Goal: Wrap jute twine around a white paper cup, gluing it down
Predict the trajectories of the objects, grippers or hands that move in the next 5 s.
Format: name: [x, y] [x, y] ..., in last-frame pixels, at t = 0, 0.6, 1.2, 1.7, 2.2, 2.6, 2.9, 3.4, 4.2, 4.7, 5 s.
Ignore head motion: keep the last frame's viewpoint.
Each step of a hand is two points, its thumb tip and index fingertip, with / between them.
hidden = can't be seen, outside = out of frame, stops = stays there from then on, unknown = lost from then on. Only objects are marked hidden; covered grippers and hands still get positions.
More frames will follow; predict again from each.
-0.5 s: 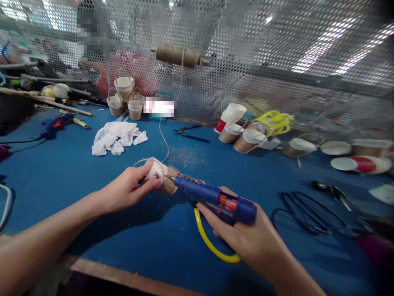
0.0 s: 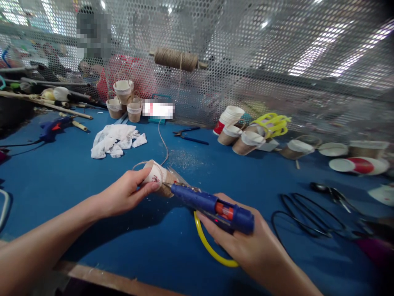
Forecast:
white paper cup wrapped in jute twine: [161, 178] [161, 178] [164, 184] [163, 182] [163, 181] [166, 186] [165, 183] [161, 181] [166, 187] [161, 181] [161, 180]
blue hot glue gun: [212, 207] [213, 208] [220, 201] [219, 203] [221, 204] [224, 197] [225, 201] [215, 210] [225, 198] [213, 207] [222, 198]
left hand: [158, 182]/[159, 186] [157, 184]/[160, 187] [157, 188]/[154, 195] [156, 186]/[155, 191] [157, 187]/[157, 192] [158, 192]/[156, 198] [156, 188]/[156, 193] [159, 184]/[166, 186] [158, 192]/[153, 199] [156, 182]/[160, 186] [157, 179]/[159, 184]
right hand: [198, 210]/[205, 219] [199, 211]/[207, 220] [203, 206]/[209, 209] [202, 210]/[209, 211] [205, 211]/[210, 215] [208, 205]/[214, 214] [204, 211]/[211, 212] [200, 215]/[210, 224] [207, 205]/[213, 210] [200, 214]/[213, 223] [202, 209]/[210, 212]

